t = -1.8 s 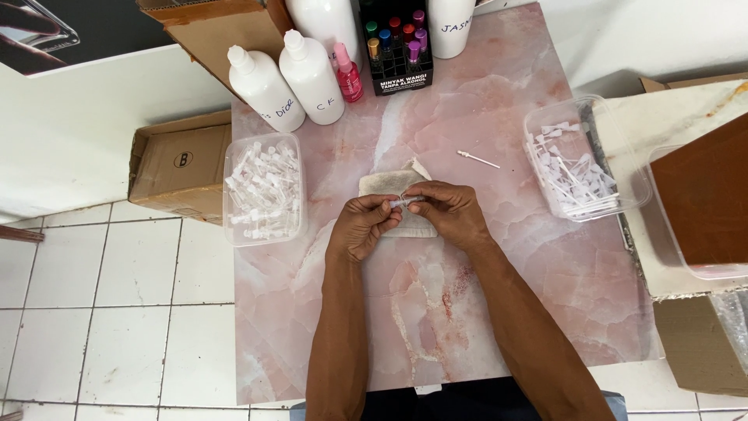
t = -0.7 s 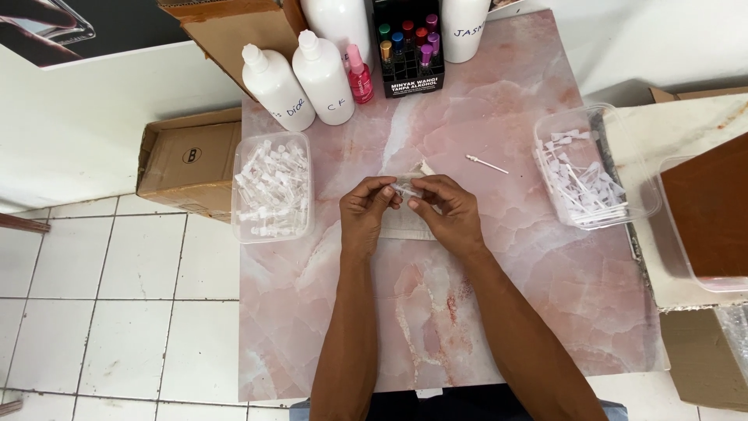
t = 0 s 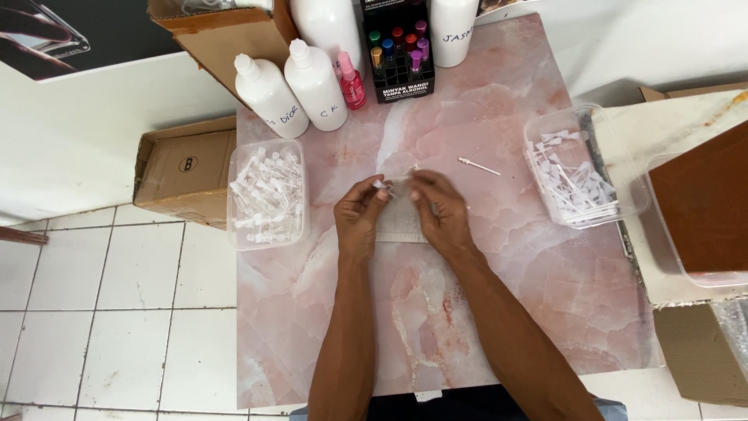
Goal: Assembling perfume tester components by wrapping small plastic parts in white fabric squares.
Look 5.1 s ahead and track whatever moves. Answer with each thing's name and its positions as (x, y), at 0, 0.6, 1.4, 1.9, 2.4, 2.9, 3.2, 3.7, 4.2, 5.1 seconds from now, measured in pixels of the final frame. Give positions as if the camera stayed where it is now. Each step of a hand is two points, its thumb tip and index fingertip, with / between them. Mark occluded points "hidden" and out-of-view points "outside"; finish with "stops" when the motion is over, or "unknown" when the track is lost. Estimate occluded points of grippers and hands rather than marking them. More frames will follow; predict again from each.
white fabric square: (400, 214) (414, 210) (418, 211) (419, 213) (418, 215) (407, 219) (402, 210) (401, 202) (406, 222) (412, 221)
left hand: (388, 190)/(382, 176) (403, 199)/(388, 176) (408, 205)/(404, 185) (411, 210)/(405, 188) (411, 206)/(402, 189) (396, 201)/(395, 186) (388, 197)/(384, 189) (390, 201)/(387, 190) (390, 201)/(391, 192) (398, 200)/(398, 183)
right hand: (413, 188)/(404, 180) (423, 185)/(413, 184) (411, 191)/(412, 184) (411, 192)/(412, 191) (410, 192)/(409, 191) (402, 196)/(400, 187) (395, 206)/(390, 193) (397, 208)/(394, 194) (406, 201)/(395, 188) (405, 199)/(401, 191)

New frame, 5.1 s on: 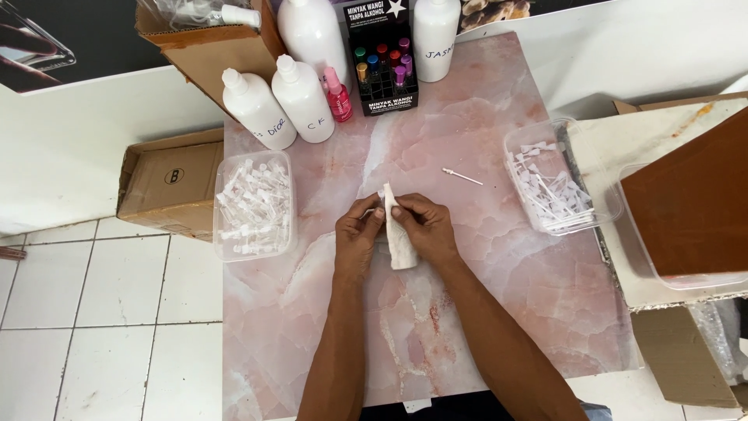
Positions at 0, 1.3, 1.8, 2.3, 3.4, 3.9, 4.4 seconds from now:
small clear tester vial with white cap: (382, 196) (378, 192) (376, 192) (373, 193) (380, 197) (366, 194) (352, 191)
white fabric square: (397, 229) (394, 224) (391, 223) (392, 219) (391, 222) (388, 224) (374, 219)
left hand: (385, 209)/(385, 193) (379, 202)/(379, 192) (377, 202)/(371, 193) (377, 203)/(374, 190) (386, 207)/(383, 191) (382, 206)/(375, 198) (360, 197)/(348, 198)
right hand: (391, 208)/(387, 201) (389, 204)/(386, 195) (377, 218)/(379, 194) (397, 199)/(388, 186) (394, 200)/(383, 196) (392, 205)/(382, 196) (359, 265)/(356, 208)

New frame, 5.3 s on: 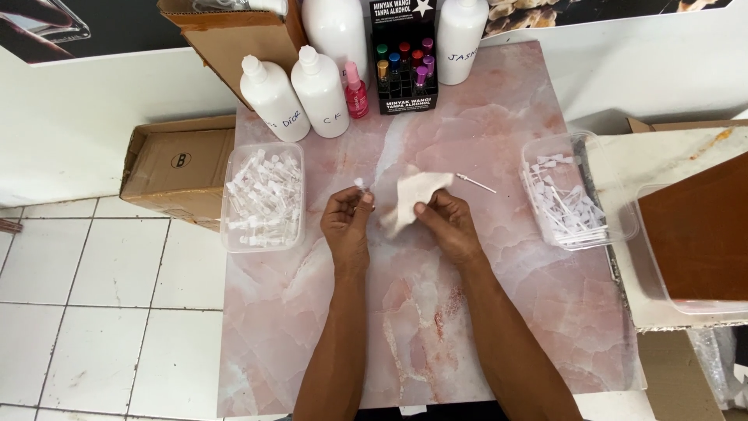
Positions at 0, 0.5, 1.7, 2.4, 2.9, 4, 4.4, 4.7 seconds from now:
small clear tester vial with white cap: (363, 189) (376, 193) (389, 197) hidden hidden (400, 201) (408, 196) (404, 194)
white fabric square: (414, 198) (401, 198) (398, 212) (397, 217) (407, 230) (417, 233) (422, 232) (413, 225)
left hand: (371, 193)/(359, 188) (388, 197)/(375, 186) (404, 210)/(396, 196) (388, 202)/(392, 200) (384, 200)/(388, 195) (413, 216)/(407, 194) (411, 214)/(412, 191) (409, 211)/(400, 193)
right hand: (416, 204)/(420, 212) (399, 209)/(397, 212) (405, 195)/(397, 198) (393, 215)/(392, 197) (407, 205)/(397, 195) (415, 197)/(410, 206) (422, 193)/(416, 202) (413, 195)/(409, 199)

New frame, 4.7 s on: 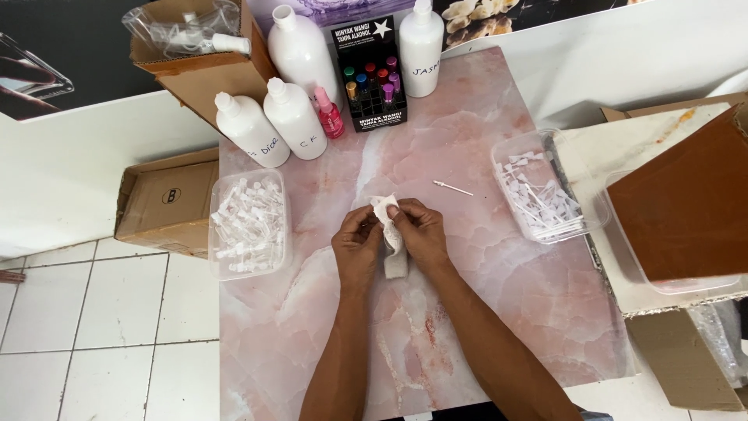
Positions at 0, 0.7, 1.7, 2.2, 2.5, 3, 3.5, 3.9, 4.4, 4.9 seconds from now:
small clear tester vial with white cap: (378, 206) (368, 202) (364, 208) (362, 208) (353, 206) hidden hidden hidden (364, 215) (369, 217)
white fabric square: (392, 235) (386, 235) (378, 242) (390, 259) (395, 225) (379, 240) (375, 245) (377, 244) stops
left hand: (386, 222)/(375, 205) (368, 213)/(361, 199) (370, 214)/(365, 205) (368, 215)/(361, 202) (358, 214)/(352, 205) (376, 221)/(372, 209) (380, 221)/(373, 211) (378, 222)/(370, 213) (376, 222)/(368, 212) (384, 223)/(373, 210)
right hand: (388, 206)/(385, 210) (391, 205)/(385, 204) (369, 224)/(365, 211) (376, 223)/(376, 233) (409, 199)/(400, 205) (382, 217)/(379, 205) (378, 218)/(377, 205) (378, 218)/(375, 205) (379, 220)/(380, 207) (385, 215)/(389, 211)

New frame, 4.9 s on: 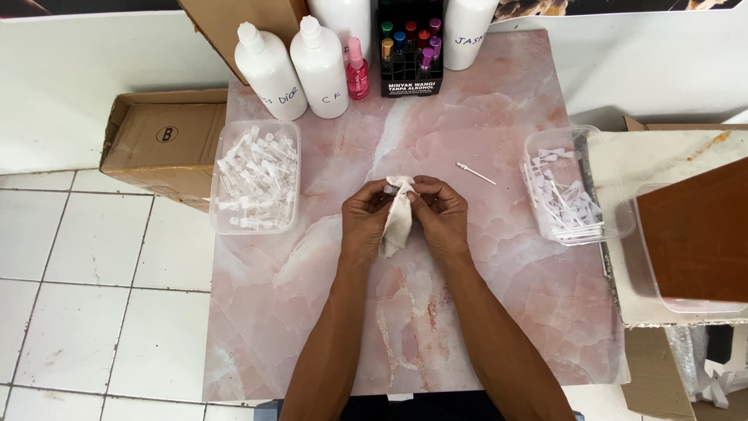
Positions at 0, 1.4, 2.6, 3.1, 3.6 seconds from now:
white fabric square: (397, 216) (400, 224) (399, 213) (402, 219) (423, 199)
left hand: (406, 199)/(396, 184) (404, 204)/(391, 170) (399, 195)/(396, 177) (390, 188)/(391, 175) (392, 189)/(383, 168)
right hand: (407, 192)/(412, 187) (399, 198)/(402, 190) (405, 191)/(408, 186) (405, 189)/(408, 185) (443, 170)/(445, 182)

